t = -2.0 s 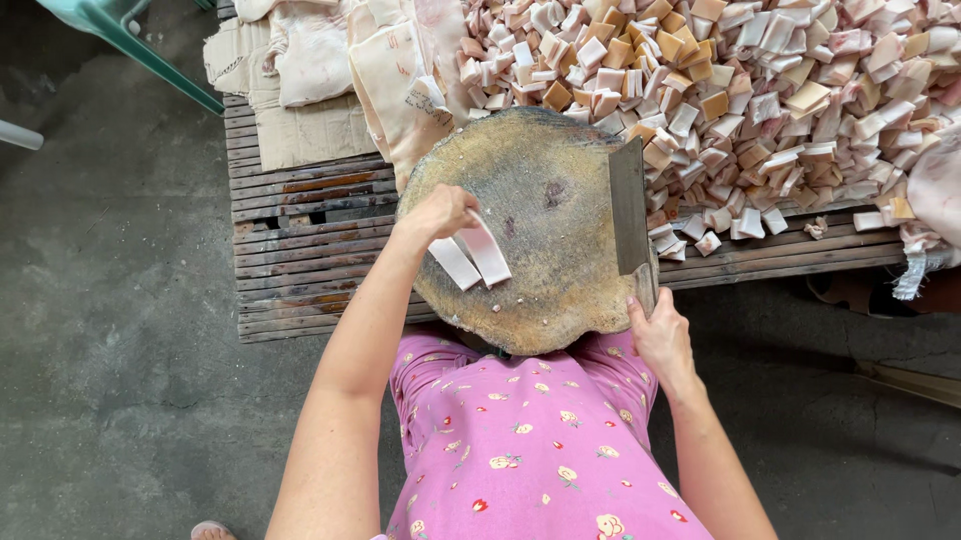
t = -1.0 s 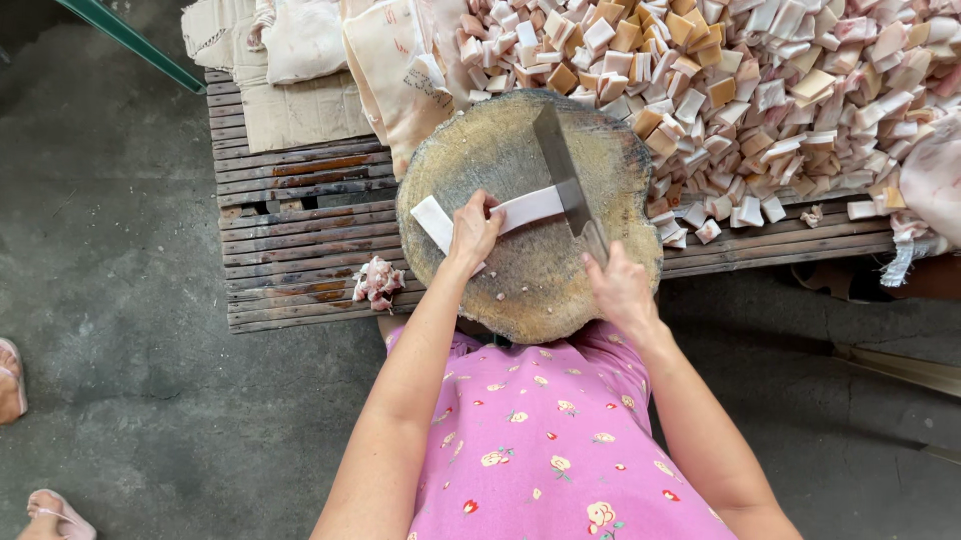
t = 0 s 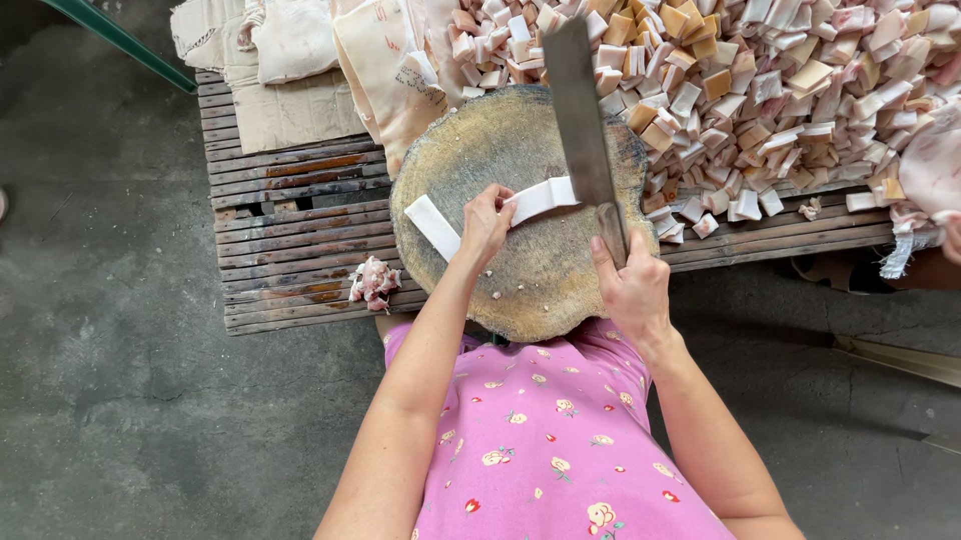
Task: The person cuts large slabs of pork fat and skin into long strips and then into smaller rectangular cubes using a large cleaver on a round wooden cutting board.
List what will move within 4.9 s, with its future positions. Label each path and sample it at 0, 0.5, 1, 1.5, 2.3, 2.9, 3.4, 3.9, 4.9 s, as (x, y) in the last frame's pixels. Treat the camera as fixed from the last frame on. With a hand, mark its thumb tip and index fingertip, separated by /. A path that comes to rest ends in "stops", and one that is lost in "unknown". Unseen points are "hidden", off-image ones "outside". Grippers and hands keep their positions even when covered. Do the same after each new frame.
large metal cleaver: (581, 127) (556, 162) (535, 183) (620, 169) (583, 192) (585, 112) (572, 142) (554, 178) (514, 205)
long white pork fat strip: (538, 198) (532, 202) (524, 212) hidden hidden hidden hidden hidden hidden
white pork fat strip: (435, 228) (435, 228) (435, 228) (435, 228) (523, 220) (518, 199) (516, 203) (509, 208) (514, 216)
left hand: (511, 205)/(507, 198) (508, 202)/(508, 197) (522, 212)/(517, 201) (493, 186)/(504, 166) (497, 196)/(499, 187) (484, 203)/(478, 194) (490, 205)/(488, 198) (493, 207)/(490, 200) (485, 205)/(485, 197)
right hand: (595, 244)/(613, 247) (583, 258)/(600, 258) (564, 262)/(581, 264) (623, 269)/(636, 274) (597, 276)/(615, 284) (590, 240)/(605, 236) (593, 248)/(608, 247) (580, 262)/(597, 266) (543, 276)/(563, 274)

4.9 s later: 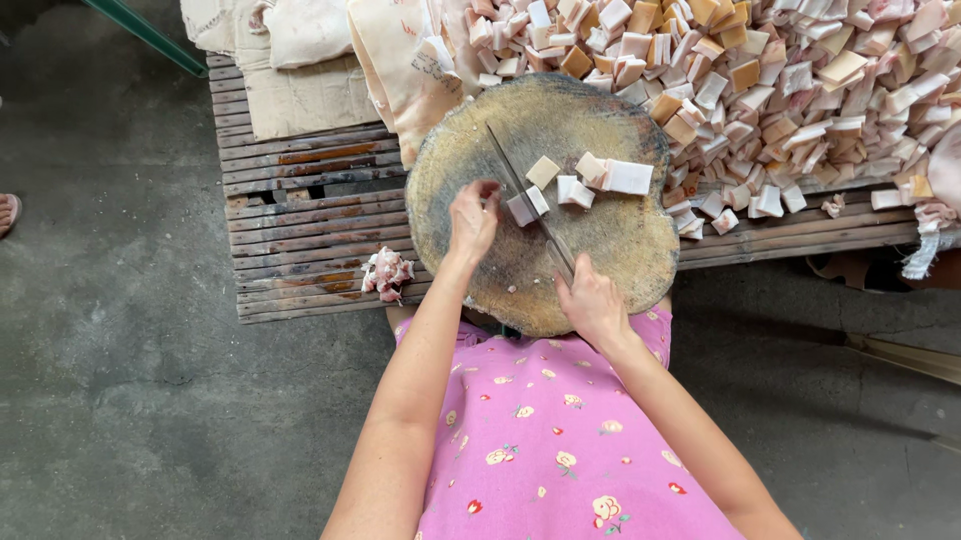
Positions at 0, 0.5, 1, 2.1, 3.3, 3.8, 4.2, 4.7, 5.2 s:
large metal cleaver: (526, 195) (648, 155) (648, 177) (595, 160) (651, 172) (655, 170) (648, 176) (654, 182) (663, 191)
handful of pork fat cubes: (589, 179) (589, 179) (609, 163) (594, 170) outside hidden hidden hidden hidden
left hand: (496, 195)/(496, 187) (525, 207)/(518, 174) (592, 205)/(605, 157) (584, 179)/(574, 162) (519, 5)/(476, 7) (575, 175)/(567, 150) (630, 186)/(619, 161) (490, 40)/(451, 15) (427, 108)/(415, 118)
right hand: (553, 268)/(574, 267) (642, 255)/(649, 266) (637, 266)/(650, 273) (599, 258)/(616, 261) (649, 265)/(666, 267) (652, 262)/(666, 266) (649, 268)/(668, 269) (653, 273)/(669, 273) (656, 276)/(669, 283)

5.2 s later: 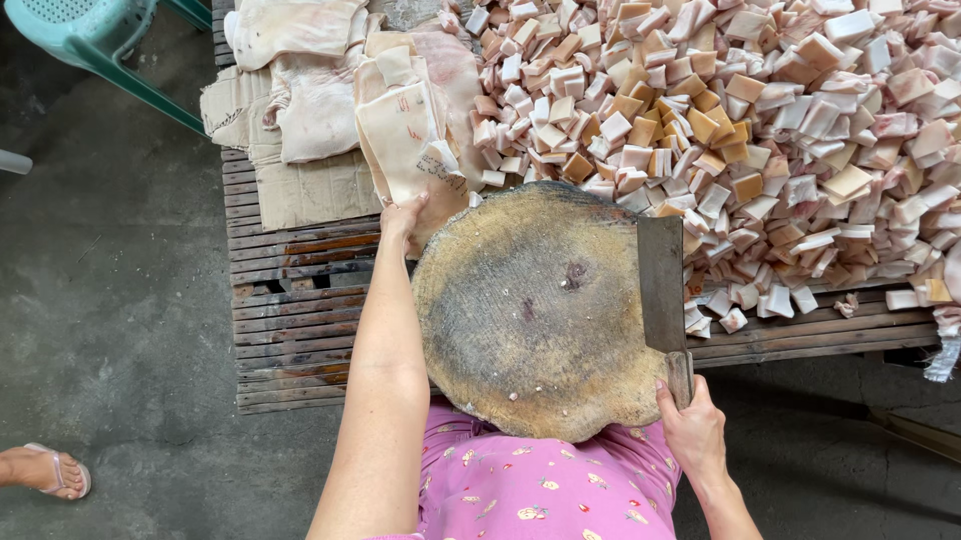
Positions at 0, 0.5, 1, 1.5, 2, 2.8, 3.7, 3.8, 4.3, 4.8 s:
large metal cleaver: (664, 293) (660, 289) (650, 284) (647, 285) (639, 301) (599, 315) (634, 241) (619, 259) (648, 265) (624, 264)
rectangular pork skin slab: (408, 150) (378, 169) (531, 282) (534, 283) (533, 296) (505, 310) (512, 307) stops
small pork skin offcut: (395, 64) (395, 64) (395, 64) (395, 64) (391, 50) (472, 142) (620, 284) (622, 284) (620, 294) (618, 307)
left hand: (428, 193)/(416, 199) (379, 143)/(376, 133) (468, 347)/(503, 324) (474, 254)/(468, 244) (416, 86)/(393, 44) (453, 151)/(464, 153) (592, 267)/(590, 267) (589, 265)/(590, 265) (590, 274)/(586, 285) (603, 306)/(593, 311)
right hand: (657, 383)/(672, 387) (658, 382)/(674, 381) (653, 378)/(673, 375) (650, 378)/(674, 374) (641, 386)/(666, 381) (617, 392)/(639, 391) (630, 340)/(651, 342) (626, 348)/(648, 348) (651, 365)/(662, 363) (627, 359)/(650, 364)

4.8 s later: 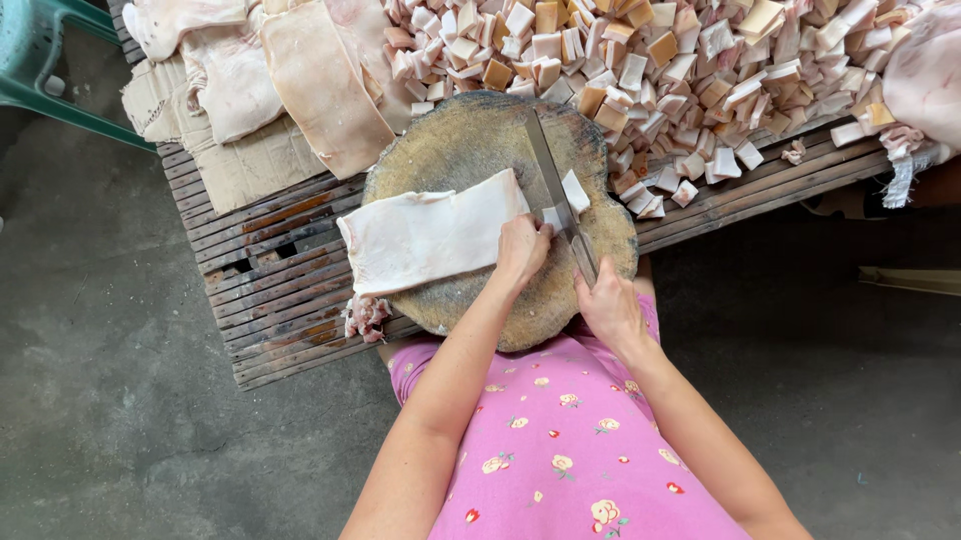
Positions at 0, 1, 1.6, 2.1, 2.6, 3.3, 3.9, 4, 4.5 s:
large metal cleaver: (550, 177) (583, 157) (539, 136) (601, 140) (599, 179) (606, 178) (601, 175) (599, 174) (516, 215)
rectangular pork skin slab: (435, 234) (435, 234) (435, 234) (435, 234) (435, 234) (435, 234) (435, 234) (435, 234) (421, 247)
left hand: (549, 227)/(544, 236) (554, 194)/(545, 159) (542, 197)/(535, 174) (548, 240)/(539, 208) (563, 218)/(553, 201) (557, 189)/(550, 170) (383, 143)/(347, 121) (340, 196)/(304, 186) (357, 233)/(338, 238)
right hand: (572, 268)/(598, 268) (603, 259)/(616, 256) (567, 217)/(588, 217) (618, 248)/(632, 246) (609, 269)/(625, 274) (611, 267)/(625, 274) (609, 260)/(631, 253) (612, 265)/(629, 263) (558, 304)/(574, 292)

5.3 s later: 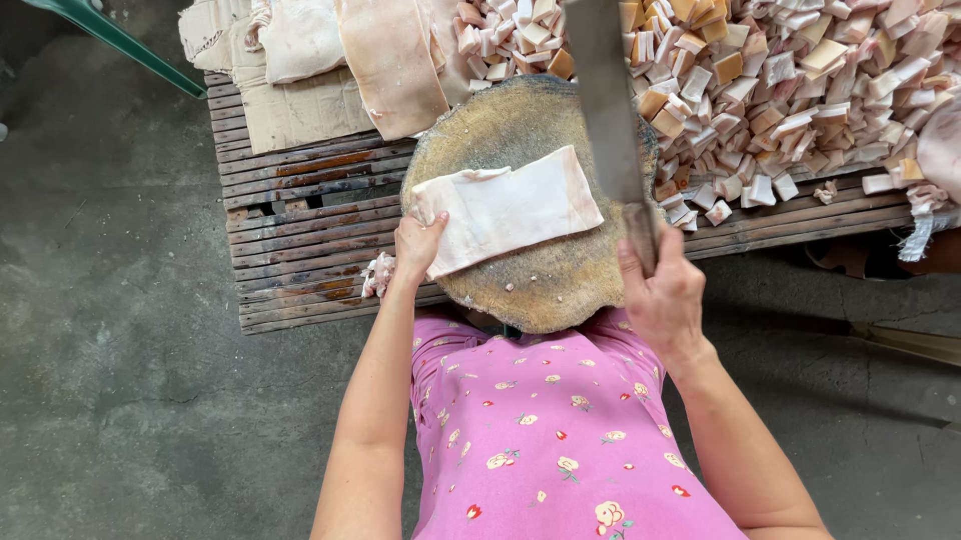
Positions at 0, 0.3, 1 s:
large metal cleaver: (608, 112) (572, 192) (575, 151)
right hand: (626, 248)/(643, 234) (588, 268)/(611, 259) (600, 238)/(618, 237)

